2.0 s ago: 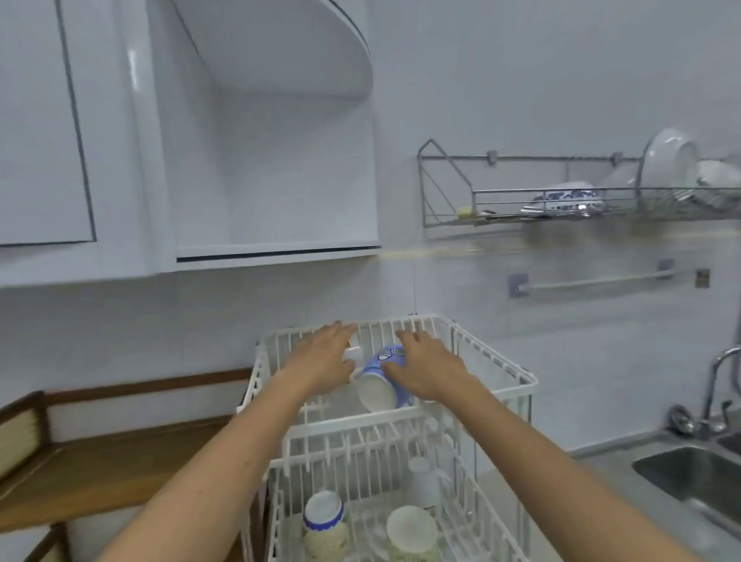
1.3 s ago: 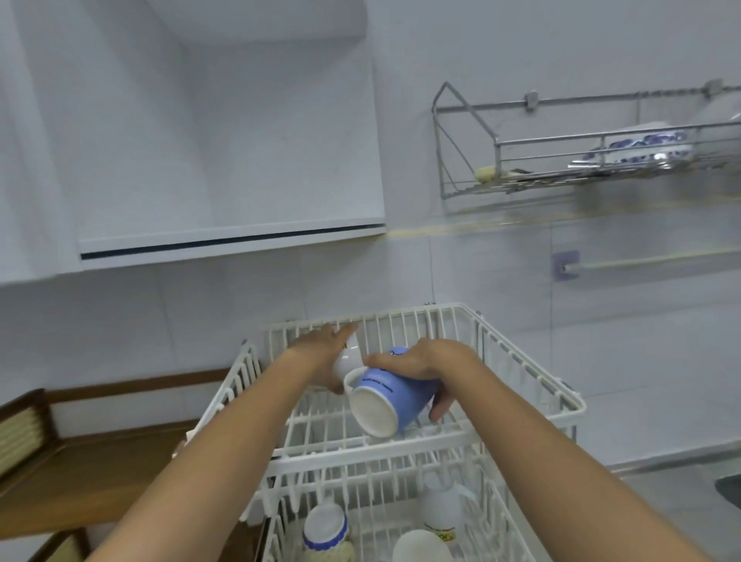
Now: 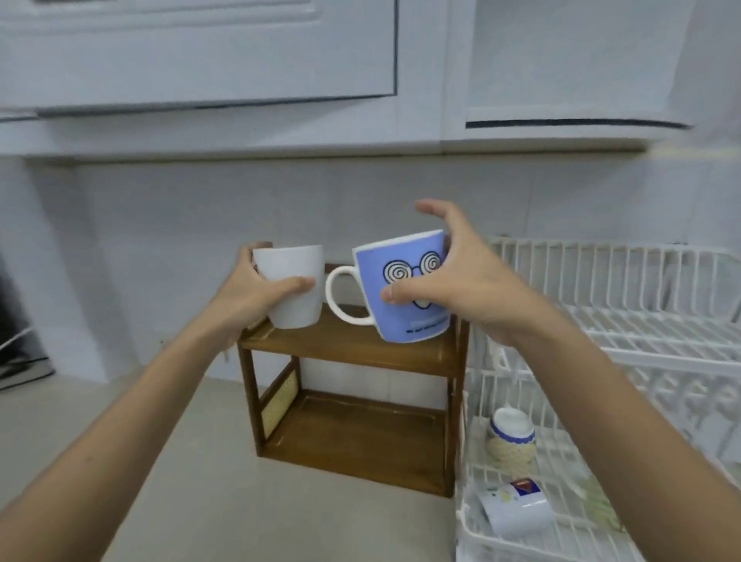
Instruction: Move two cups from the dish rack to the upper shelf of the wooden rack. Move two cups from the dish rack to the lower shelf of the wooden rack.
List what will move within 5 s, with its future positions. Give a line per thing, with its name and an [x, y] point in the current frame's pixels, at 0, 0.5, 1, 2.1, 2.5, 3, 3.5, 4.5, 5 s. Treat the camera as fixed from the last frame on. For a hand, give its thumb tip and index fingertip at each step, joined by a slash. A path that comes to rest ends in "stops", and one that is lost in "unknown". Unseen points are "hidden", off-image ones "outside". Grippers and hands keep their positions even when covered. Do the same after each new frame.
white Jotun mug: [291, 285] [289, 302] [298, 296] [302, 303] stops
blue cartoon face mug: [403, 286] [352, 309] [354, 306] stops
small white mug with red and blue logo: [516, 508] [516, 508] [516, 508] [516, 508] [516, 508] [516, 508] [534, 506] [295, 500] [288, 429]
green patterned cup with anchor: [602, 505] [602, 505] [602, 505] [602, 505] [602, 505] [602, 505] [610, 489] outside [354, 441]
left hand: [312, 277]/[273, 245] [309, 300]/[274, 280] [317, 298]/[276, 281] [327, 346]/[310, 310] [460, 494]/[479, 466] [554, 531]/[533, 460] [543, 535]/[523, 482] [322, 491]/[285, 455] [306, 430]/[282, 399]
right hand: [384, 297]/[415, 205] [330, 312]/[367, 262] [332, 311]/[371, 268] [369, 351]/[394, 316] [513, 506]/[523, 455] [616, 520]/[630, 460] [608, 523]/[597, 454] outside/[389, 506] [335, 461]/[355, 409]

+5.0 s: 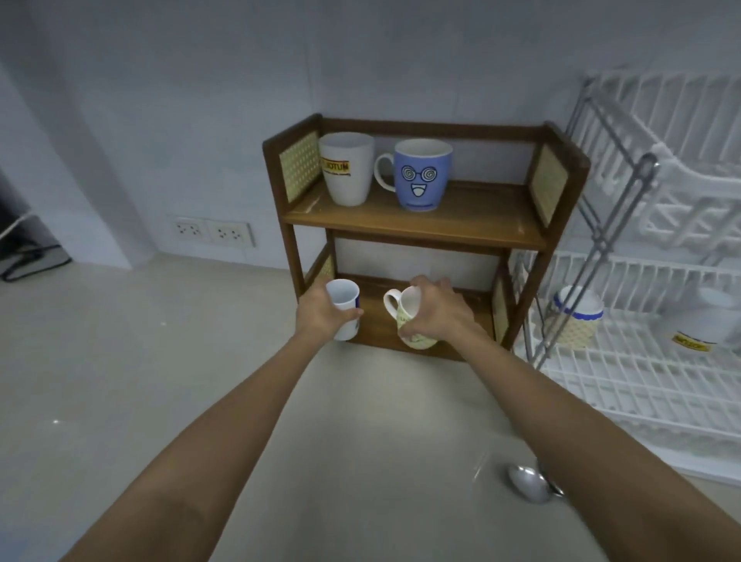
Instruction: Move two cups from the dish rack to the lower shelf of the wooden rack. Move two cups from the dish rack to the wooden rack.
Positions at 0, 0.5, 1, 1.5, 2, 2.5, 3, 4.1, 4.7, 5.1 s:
small white mug with red and blue logo: [343, 308] [348, 293] stops
green patterned cup with anchor: [417, 319] [396, 302] [396, 306] [401, 300] stops
cream patterned cup with blue base: [574, 317] [574, 317] [574, 317] [574, 317] [574, 317] [574, 317] [565, 304] [677, 352] [423, 364] [402, 330]
white Jotun mug: [698, 322] [698, 322] [698, 322] [698, 322] [698, 322] [698, 322] [712, 327] outside [560, 363] [482, 215]
left hand: [363, 309]/[332, 279] [364, 295]/[340, 273] [365, 299]/[340, 273] [438, 364]/[454, 348] [629, 400]/[648, 361] [580, 327]/[608, 309] [562, 317]/[598, 316] [690, 402]/[647, 309] [456, 384]/[397, 322] [436, 345]/[382, 300]
right hand: [400, 337]/[413, 289] [380, 315]/[397, 277] [383, 317]/[401, 277] [472, 371]/[476, 337] [699, 422]/[724, 374] [721, 347]/[699, 309] [727, 336]/[666, 305] outside [530, 414]/[591, 335] [448, 226]/[509, 192]

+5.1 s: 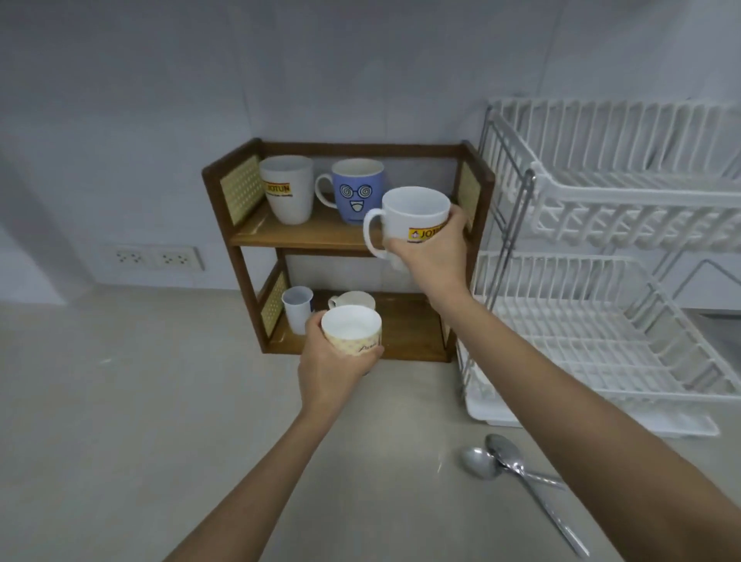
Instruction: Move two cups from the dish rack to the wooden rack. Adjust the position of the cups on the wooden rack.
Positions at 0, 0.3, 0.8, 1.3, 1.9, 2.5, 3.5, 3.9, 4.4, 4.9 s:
white Jotun mug: [288, 189] [288, 189] [288, 189] [288, 189] [288, 189] [288, 189] [288, 189] [288, 189] [301, 194] [307, 201]
cream patterned cup with blue base: [352, 335] [362, 321] [359, 321] [364, 317] [395, 308] [412, 306] [408, 313] stops
white Jotun mug: [416, 225] [419, 180] [432, 190] [431, 189] [430, 202] stops
left hand: [384, 346]/[332, 309] [392, 334]/[340, 297] [387, 336]/[339, 298] [391, 334]/[344, 294] [416, 315]/[375, 288] [431, 315]/[393, 292] [345, 322]/[348, 302] [269, 184]/[275, 164] [294, 174]/[296, 138] [301, 174]/[283, 160]
right hand: [383, 237]/[433, 204] [383, 187]/[436, 163] [397, 195]/[455, 173] [407, 210]/[457, 182] [393, 411]/[413, 382] [395, 411]/[417, 382] [386, 380]/[404, 355] [366, 184]/[376, 164] [343, 172]/[356, 151] [339, 182]/[347, 151]

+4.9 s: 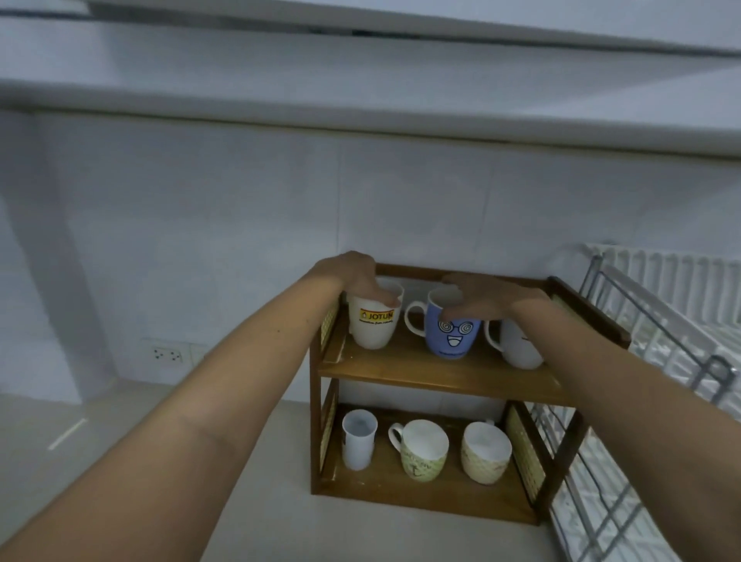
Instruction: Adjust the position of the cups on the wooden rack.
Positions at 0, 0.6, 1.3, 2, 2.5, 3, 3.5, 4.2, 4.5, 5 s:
blue cartoon face mug: [452, 323] [445, 324] [445, 323] [445, 340] stops
left hand: [399, 303]/[370, 282] [397, 300]/[377, 274] [467, 322]/[447, 302] [414, 402]/[422, 391] [359, 426]/[381, 406] [378, 446]/[374, 409] [370, 442]/[381, 408] [376, 441]/[379, 407] [382, 447]/[382, 404] outside/[429, 541]
right hand: [441, 316]/[441, 280] [445, 306]/[449, 270] [511, 320]/[515, 285] [501, 400]/[495, 400] [414, 452]/[420, 408] [408, 456]/[428, 421] [417, 456]/[424, 420] [422, 451]/[422, 412] [422, 451]/[427, 405] [470, 440]/[486, 411]

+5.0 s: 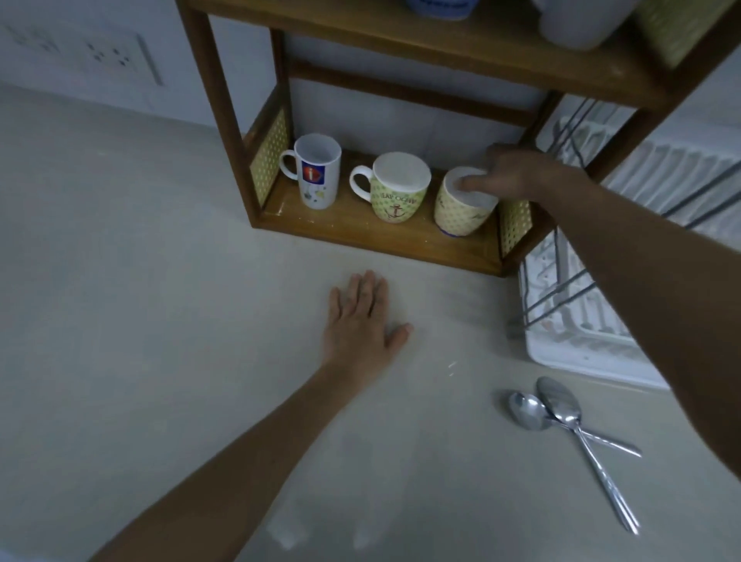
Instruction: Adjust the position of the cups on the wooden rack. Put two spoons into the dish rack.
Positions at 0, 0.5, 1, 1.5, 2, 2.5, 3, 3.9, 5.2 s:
metal spoon: [572, 426] [572, 426] [572, 426] [572, 426] [572, 426] [572, 426] [572, 426] [572, 426] [564, 450]
metal spoon: [585, 447] [585, 447] [585, 447] [585, 447] [585, 447] [585, 447] [585, 447] [585, 447] [687, 420]
left hand: [404, 323]/[379, 278] [404, 321]/[380, 278] [402, 317]/[386, 272] [418, 192]/[403, 142] [414, 194]/[391, 158] [413, 194]/[391, 157] [421, 255]/[425, 221] [555, 490]/[562, 443] [592, 463]/[578, 439]
right hand: [449, 180]/[483, 152] [459, 208]/[469, 161] [452, 209]/[478, 176] [460, 215]/[468, 166] [469, 218]/[463, 167] [464, 219]/[461, 167] [467, 273]/[490, 208] [595, 470]/[594, 450] [675, 430]/[681, 435]

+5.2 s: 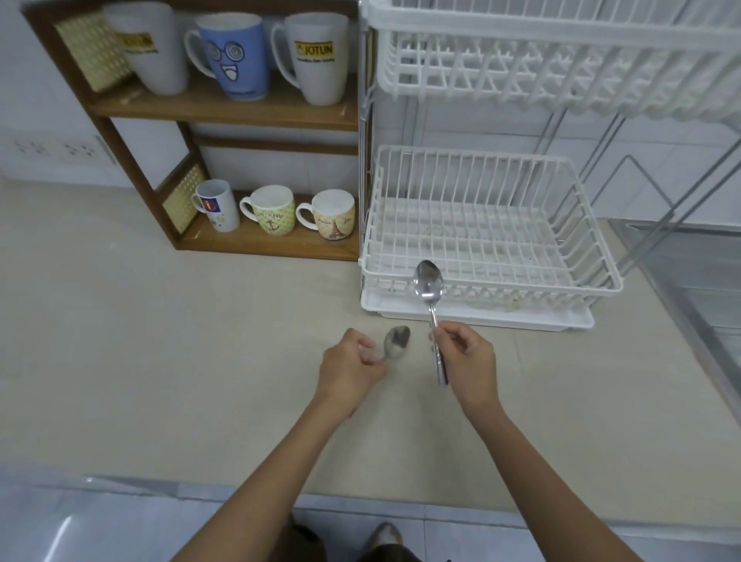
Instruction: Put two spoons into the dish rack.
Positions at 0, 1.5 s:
metal spoon: [379, 365] [422, 252]
metal spoon: [434, 320] [455, 248]
left hand: [381, 362]/[373, 348] [426, 239]/[419, 238]
right hand: [436, 332]/[432, 331] [468, 252]/[462, 254]

